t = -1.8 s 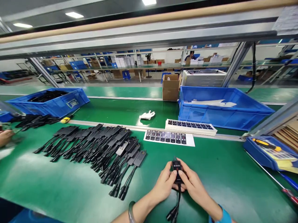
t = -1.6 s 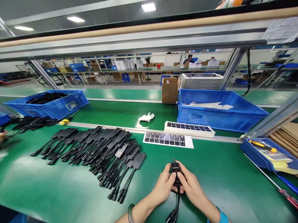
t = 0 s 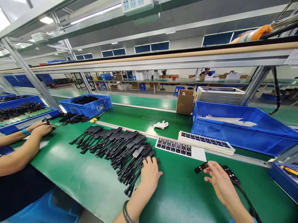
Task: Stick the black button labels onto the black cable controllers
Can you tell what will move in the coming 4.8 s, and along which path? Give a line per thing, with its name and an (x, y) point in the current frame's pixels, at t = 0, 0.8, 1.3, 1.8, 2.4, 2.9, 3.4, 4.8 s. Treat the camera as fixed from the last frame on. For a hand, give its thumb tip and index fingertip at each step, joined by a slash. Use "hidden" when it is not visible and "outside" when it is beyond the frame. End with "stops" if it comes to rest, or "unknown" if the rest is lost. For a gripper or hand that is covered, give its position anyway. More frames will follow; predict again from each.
black cable controller: (154, 164) (186, 181) (192, 187) (192, 187) (192, 186) (188, 183) (186, 178) hidden
black button label: (202, 167) (194, 181) (193, 184) (194, 184) (193, 183) (189, 180) (187, 176) hidden
black button label: (189, 151) (189, 151) (189, 151) (189, 151) (189, 151) (189, 151) (189, 151) (203, 162)
left hand: (157, 172)/(154, 162) (196, 193)/(191, 179) (198, 199)/(196, 183) (198, 193)/(197, 184) (199, 195)/(196, 185) (188, 177)/(190, 180) (187, 175)/(187, 172) (151, 150)/(150, 145)
right hand: (209, 162)/(207, 166) (196, 172)/(196, 175) (194, 175)/(194, 177) (194, 176)/(194, 177) (194, 176)/(197, 172) (183, 193)/(186, 169) (187, 182)/(186, 168) (209, 159)/(208, 160)

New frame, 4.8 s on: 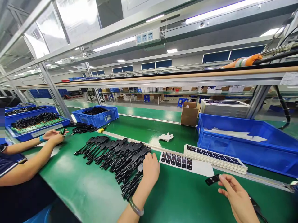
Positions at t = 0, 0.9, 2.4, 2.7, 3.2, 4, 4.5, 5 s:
black cable controller: hidden (190, 195) (203, 205) (203, 206) (203, 206) (197, 199) (198, 197) (225, 190)
black button label: (213, 180) (208, 199) (204, 202) (204, 203) (205, 205) (197, 196) (198, 195) (224, 188)
left hand: (157, 163)/(156, 158) (202, 203)/(192, 195) (208, 217)/(203, 204) (209, 216)/(203, 204) (209, 218)/(204, 207) (196, 195)/(197, 197) (192, 191)/(195, 188) (189, 190)/(194, 190)
right hand: (219, 176)/(219, 178) (212, 190)/(211, 195) (203, 195)/(203, 198) (203, 196)/(203, 195) (204, 196)/(205, 195) (197, 206)/(194, 184) (196, 203)/(196, 182) (220, 188)/(233, 179)

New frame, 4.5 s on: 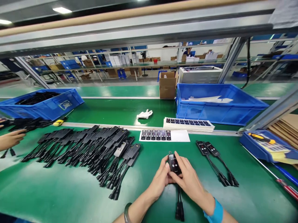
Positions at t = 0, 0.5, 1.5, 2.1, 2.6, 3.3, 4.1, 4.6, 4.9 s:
black cable controller: (174, 165) (196, 149) (213, 150) stops
black cable controller: (132, 152) (132, 152) (132, 152) (135, 150) (162, 160) (178, 173) (179, 173) (177, 172) (173, 168)
black button label: (174, 164) (196, 148) (213, 149) stops
black button label: (169, 135) (169, 135) (168, 137) (184, 148) (180, 167) (178, 171) (180, 171) (177, 171) (173, 166)
left hand: (169, 162)/(172, 157) (166, 161)/(172, 157) (160, 155)/(156, 143) (135, 153)/(133, 149) (166, 162)/(164, 163) (182, 184)/(180, 169) (183, 181)/(181, 170) (178, 175)/(178, 170) (170, 164)/(174, 164)
right hand: (173, 169)/(173, 151) (193, 148)/(203, 139) (170, 133)/(168, 133) (192, 144)/(192, 145) (184, 159)/(184, 162) (178, 162)/(180, 165) (178, 162)/(182, 166) (176, 166)/(179, 158) (172, 175)/(171, 155)

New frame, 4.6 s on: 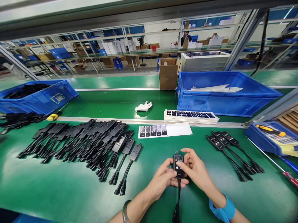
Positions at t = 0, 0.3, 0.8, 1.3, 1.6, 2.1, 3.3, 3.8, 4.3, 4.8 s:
black cable controller: (179, 167) (175, 162) (177, 158) (198, 150) (210, 145) stops
black cable controller: (136, 152) (136, 152) (136, 152) (136, 152) (136, 152) hidden (178, 166) stops
black button label: (179, 166) (175, 161) (177, 157) (198, 149) (210, 145) stops
black button label: (164, 130) (164, 130) (164, 130) (164, 130) (165, 132) (182, 137) (180, 166) (180, 167) (181, 168) (178, 167)
left hand: (180, 171)/(180, 165) (172, 159)/(176, 159) (172, 157)/(176, 152) (160, 148)/(156, 137) (160, 149)/(156, 138) (140, 148)/(139, 140) (183, 180)/(180, 162) (184, 177)/(182, 164) (184, 177)/(182, 166) (180, 172)/(180, 164)
right hand: (178, 161)/(181, 152) (174, 170)/(173, 150) (177, 163)/(176, 146) (199, 138)/(193, 134) (168, 127)/(165, 127) (191, 135)/(190, 137) (182, 157)/(183, 160) (180, 157)/(182, 161) (181, 157)/(183, 161) (179, 158)/(179, 152)

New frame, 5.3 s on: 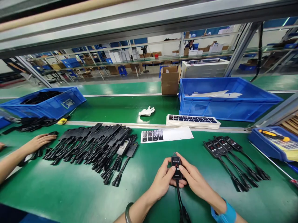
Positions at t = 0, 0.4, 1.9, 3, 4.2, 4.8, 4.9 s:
black cable controller: (176, 168) (176, 164) (180, 164) (235, 144) stops
black cable controller: (132, 150) (132, 150) (132, 150) (132, 150) hidden (153, 154) (159, 159)
black button label: (176, 167) (176, 163) (180, 164) hidden (235, 143) stops
black button label: (161, 135) (161, 135) (161, 135) (161, 135) (181, 148) (181, 157) (182, 158)
left hand: (177, 166)/(177, 163) (175, 162)/(177, 161) (175, 177)/(178, 155) (157, 151)/(154, 142) (132, 153)/(135, 146) (159, 151)/(157, 156) (160, 151)/(162, 158)
right hand: (180, 167)/(175, 153) (179, 166)/(175, 152) (178, 169)/(176, 152) (235, 143)/(230, 132) (190, 146)/(189, 148) (190, 154)/(189, 156) (190, 155)/(190, 157)

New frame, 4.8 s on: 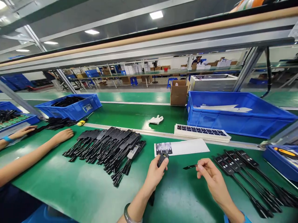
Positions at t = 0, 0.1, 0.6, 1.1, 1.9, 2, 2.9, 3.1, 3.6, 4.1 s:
black cable controller: (162, 161) (168, 167) (185, 174) (189, 177) (190, 177) (190, 177) (184, 175) (183, 172) (241, 160) (238, 161)
black button label: (190, 167) (191, 167) (191, 175) (190, 177) (191, 178) (190, 177) (184, 173) (183, 170) (211, 165) (238, 160)
left hand: (168, 158)/(166, 163) (169, 158)/(171, 166) (191, 189)/(189, 172) (193, 191)/(192, 175) (195, 189)/(192, 176) (195, 190)/(192, 177) (186, 173)/(184, 170) (182, 170)/(183, 165) (169, 163)/(167, 153) (168, 165)/(166, 154)
right hand: (199, 165)/(198, 167) (199, 165)/(199, 168) (193, 166)/(195, 169) (191, 168)/(192, 172) (190, 169)/(192, 172) (190, 169)/(192, 170) (186, 173)/(181, 161) (183, 176)/(181, 159) (242, 164)/(236, 153) (184, 146)/(180, 145)

